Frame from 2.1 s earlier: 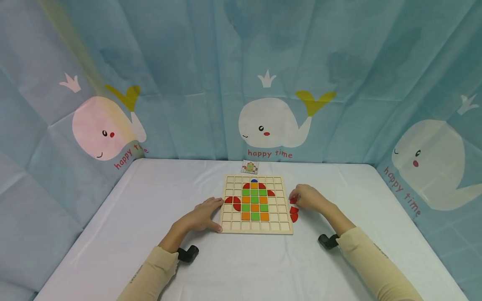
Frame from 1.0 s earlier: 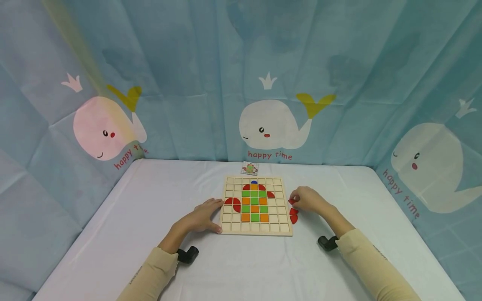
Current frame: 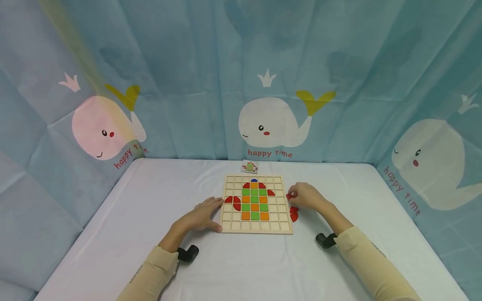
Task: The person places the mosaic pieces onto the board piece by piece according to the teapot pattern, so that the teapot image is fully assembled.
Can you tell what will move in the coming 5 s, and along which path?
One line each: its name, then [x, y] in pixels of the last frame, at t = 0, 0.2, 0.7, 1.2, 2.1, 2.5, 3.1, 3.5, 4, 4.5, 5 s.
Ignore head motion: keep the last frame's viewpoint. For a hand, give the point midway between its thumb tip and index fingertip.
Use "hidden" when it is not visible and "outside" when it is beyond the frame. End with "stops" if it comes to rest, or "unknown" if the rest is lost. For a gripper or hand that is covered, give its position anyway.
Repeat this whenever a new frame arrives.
red quarter-circle mosaic piece: [289, 196] [289, 196] [283, 196] [280, 198] stops
right hand: [286, 200] [285, 200] [278, 200] [275, 201] [274, 202] [274, 197] [283, 205] [290, 212] [298, 213] stops

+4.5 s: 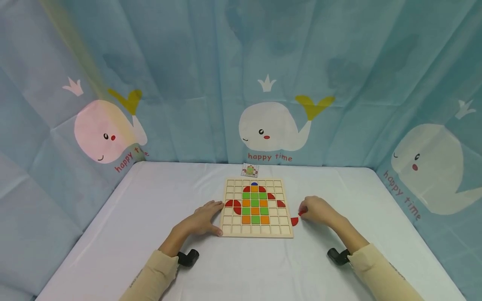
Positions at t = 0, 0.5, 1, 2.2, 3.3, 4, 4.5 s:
red quarter-circle mosaic piece: [303, 212] [302, 214] [304, 213] [304, 210] [302, 205] [290, 206] [282, 208]
right hand: [297, 218] [299, 217] [300, 215] [298, 216] [296, 210] [283, 211] [275, 213]

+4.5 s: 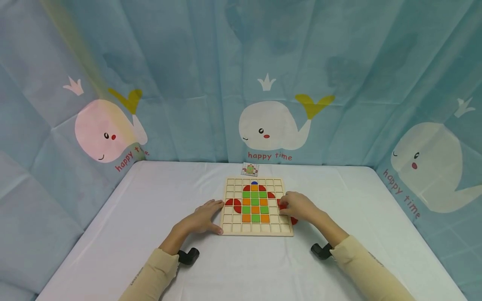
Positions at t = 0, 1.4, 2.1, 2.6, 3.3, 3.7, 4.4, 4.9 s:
red quarter-circle mosaic piece: [294, 221] [294, 221] [294, 218] [297, 216] [298, 213] [291, 211] [277, 215] [274, 217]
right hand: [275, 212] [290, 217] [289, 223] [292, 221] [291, 219] [285, 217] [270, 220] [267, 221]

